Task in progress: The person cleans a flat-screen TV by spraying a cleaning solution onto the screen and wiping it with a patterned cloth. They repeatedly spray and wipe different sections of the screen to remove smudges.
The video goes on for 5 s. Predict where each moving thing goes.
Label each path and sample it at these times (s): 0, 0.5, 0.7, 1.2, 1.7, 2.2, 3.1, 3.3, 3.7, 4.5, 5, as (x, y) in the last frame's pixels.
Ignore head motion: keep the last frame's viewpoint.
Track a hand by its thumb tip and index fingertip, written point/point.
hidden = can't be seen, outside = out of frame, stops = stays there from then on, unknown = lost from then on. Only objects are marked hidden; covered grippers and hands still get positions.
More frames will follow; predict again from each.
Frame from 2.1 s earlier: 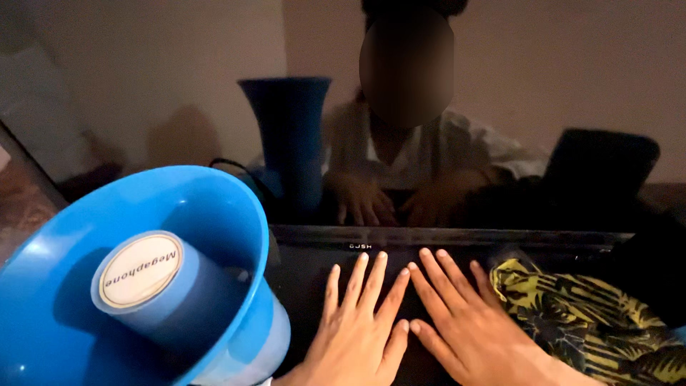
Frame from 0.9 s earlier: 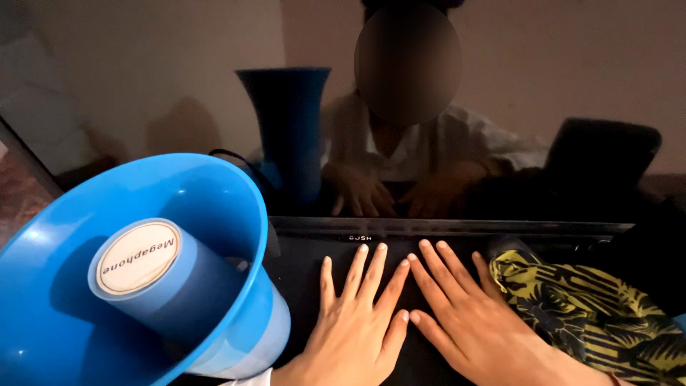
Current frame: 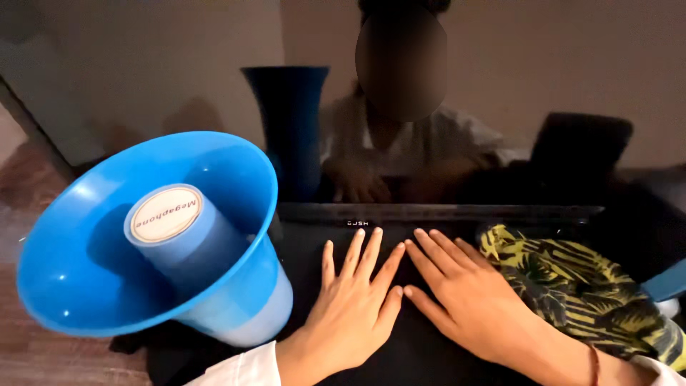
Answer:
yellow and black patterned cloth: (573, 287) (570, 316) (520, 316) (415, 273) (466, 216) (453, 197) (453, 223) (463, 278) (420, 244) (477, 217) (458, 218)
left hand: (398, 294)/(395, 244) (445, 283)/(432, 219) (470, 263)/(458, 222) (390, 196)/(395, 222) (421, 222)/(433, 226) (388, 218)/(394, 174) (351, 210)/(361, 203) (357, 211)/(332, 173) (357, 202)/(354, 173) (392, 213)/(381, 165) (378, 199)/(364, 183)
right hand: (411, 293)/(413, 242) (463, 251)/(469, 231) (473, 232)/(470, 211) (426, 256)/(431, 248) (523, 138)/(462, 153) (500, 172)/(507, 115) (536, 256)/(556, 168) (525, 246)/(521, 182) (520, 227)/(510, 203) (556, 157)/(565, 143) (517, 183)/(517, 172)

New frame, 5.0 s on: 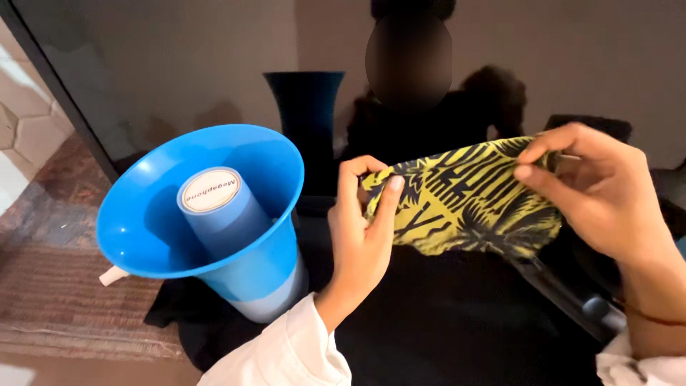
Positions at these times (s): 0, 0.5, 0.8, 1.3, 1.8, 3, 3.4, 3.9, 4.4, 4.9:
yellow and black patterned cloth: (469, 198) (456, 178) (463, 162) (464, 98) (475, 161) (481, 87) (488, 103) (472, 122) (424, 153) (451, 136)
blue and grey megaphone: (223, 232) (223, 232) (223, 232) (223, 232) (223, 232) (271, 245) (354, 317) (383, 350) (380, 343) (380, 343)
small clear spray bottle: (116, 274) (116, 274) (116, 274) (116, 274) (116, 274) (116, 274) (116, 274) (116, 274) (173, 272) (261, 212)
left hand: (397, 181)/(385, 167) (408, 160)/(393, 113) (411, 142)/(393, 104) (443, 180)/(390, 127) (466, 197)/(411, 138) (334, 286)/(188, 249) (353, 363)/(399, 292) outside/(420, 308) (211, 261)/(206, 225) (302, 187)/(312, 173)
right hand: (523, 168)/(523, 158) (502, 162)/(514, 147) (441, 214)/(424, 180) (432, 147)/(448, 112) (450, 210)/(437, 178) (428, 149)/(432, 88) (445, 153)/(443, 102) (423, 176)/(421, 125) (400, 207)/(378, 165) (426, 185)/(396, 155)

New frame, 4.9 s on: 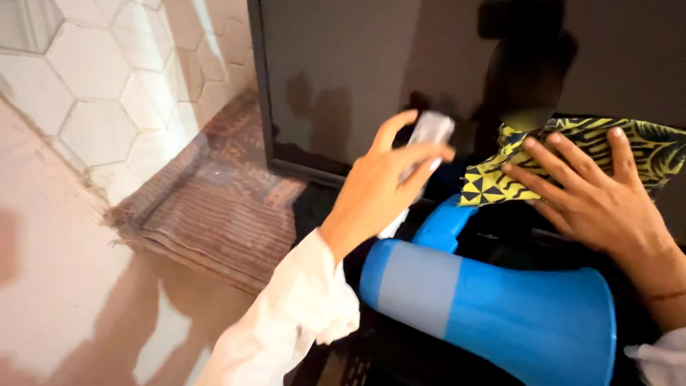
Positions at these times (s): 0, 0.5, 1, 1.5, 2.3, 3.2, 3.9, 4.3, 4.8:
yellow and black patterned cloth: (579, 155) (596, 155) (605, 158) (626, 151) (561, 165) (647, 147) (666, 145) (507, 145) (495, 33)
small clear spray bottle: (420, 166) (473, 148) (507, 139) (466, 152) (456, 161) (456, 147) (432, 126) (414, 116) (425, 131)
left hand: (431, 165)/(441, 155) (442, 170)/(498, 125) (483, 164)/(471, 121) (474, 156)/(477, 64) (472, 160)/(474, 86) (469, 147)/(468, 72) (440, 118)/(422, 53) (420, 108)/(385, 51) (437, 129)/(412, 71)
right hand: (535, 200)/(512, 163) (550, 197)/(531, 160) (541, 198)/(530, 161) (549, 192)/(554, 149) (509, 203)/(492, 171) (586, 183)/(591, 149) (597, 183)/(616, 146) (485, 183)/(456, 155) (463, 79)/(450, 30)

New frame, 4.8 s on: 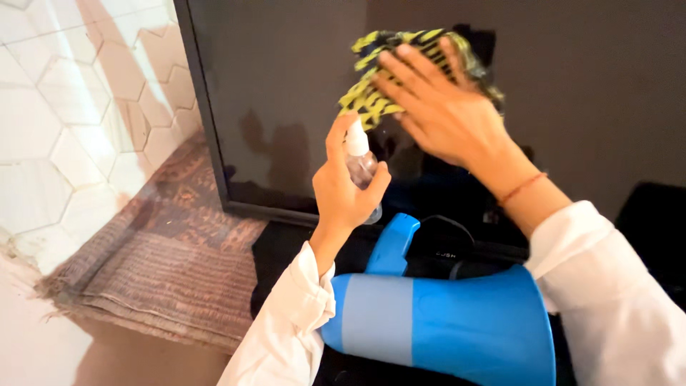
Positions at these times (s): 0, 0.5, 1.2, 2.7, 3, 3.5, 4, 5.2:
yellow and black patterned cloth: (418, 75) (531, 152) (529, 36) (495, 167) (539, 37) (500, 182) (470, 57) (459, 157)
small clear spray bottle: (363, 174) (373, 173) (380, 180) (388, 180) (387, 178) (386, 178) (376, 171) (341, 230)
left hand: (381, 165)/(348, 116) (391, 166)/(359, 113) (399, 177)/(379, 121) (407, 174)/(385, 117) (406, 174)/(384, 117) (404, 173)/(379, 117) (395, 164)/(363, 110) (371, 236)/(332, 159)
right hand: (398, 117)/(378, 75) (508, 198)/(495, 160) (492, 69)/(494, 23) (488, 201)/(461, 171) (492, 64)/(495, 13) (498, 215)/(467, 189) (417, 96)/(413, 53) (445, 193)/(433, 163)

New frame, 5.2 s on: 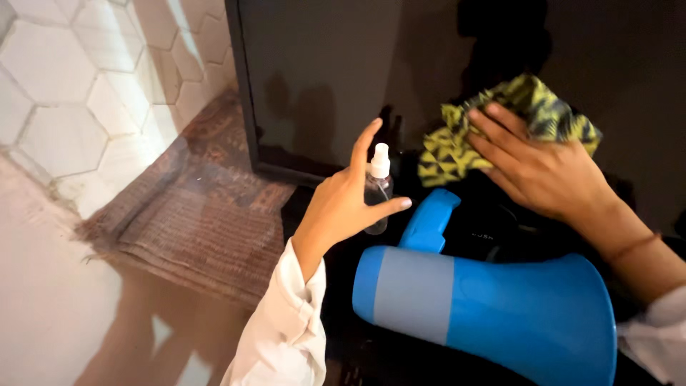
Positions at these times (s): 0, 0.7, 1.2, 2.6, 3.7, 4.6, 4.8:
yellow and black patterned cloth: (509, 127) (481, 102) (492, 135) (473, 136) (489, 142) (595, 99) (526, 125)
blue and grey megaphone: (482, 309) (464, 304) (460, 276) (223, 185) (210, 164) stops
small clear spray bottle: (377, 193) (353, 201) (353, 201) (353, 201) (373, 186) (478, 134) (475, 136)
left hand: (406, 202)/(373, 119) (392, 351)/(361, 260) (396, 315)/(353, 221) (226, 179)/(154, 116) (405, 203)/(371, 119) (506, 124)/(511, 57) (497, 123)/(499, 54)
right hand: (487, 165)/(478, 131) (443, 142)/(437, 109) (470, 182)/(460, 148) (465, 166)/(463, 138) (464, 182)/(458, 149) (547, 135)/(560, 96) (482, 163)/(480, 128)

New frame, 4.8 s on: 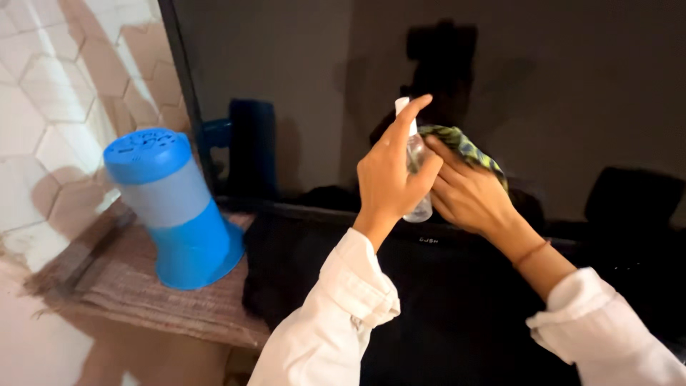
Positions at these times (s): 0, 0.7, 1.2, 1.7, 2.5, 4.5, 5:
yellow and black patterned cloth: (461, 150) (514, 123) (591, 112) (514, 132) (504, 114) outside (466, 129)
small clear spray bottle: (415, 166) (437, 181) (433, 188) (430, 188) (433, 187) (432, 186) (425, 189)
left hand: (434, 153)/(425, 97) (453, 173)/(452, 120) (447, 182)/(451, 138) (446, 181)/(430, 127) (448, 181)/(434, 124) (449, 187)/(457, 135) (441, 183)/(428, 135)
right hand: (430, 186)/(423, 155) (497, 157)/(498, 134) (559, 141)/(577, 113) (499, 162)/(507, 135) (472, 145)/(473, 118) outside (443, 169)/(440, 136)

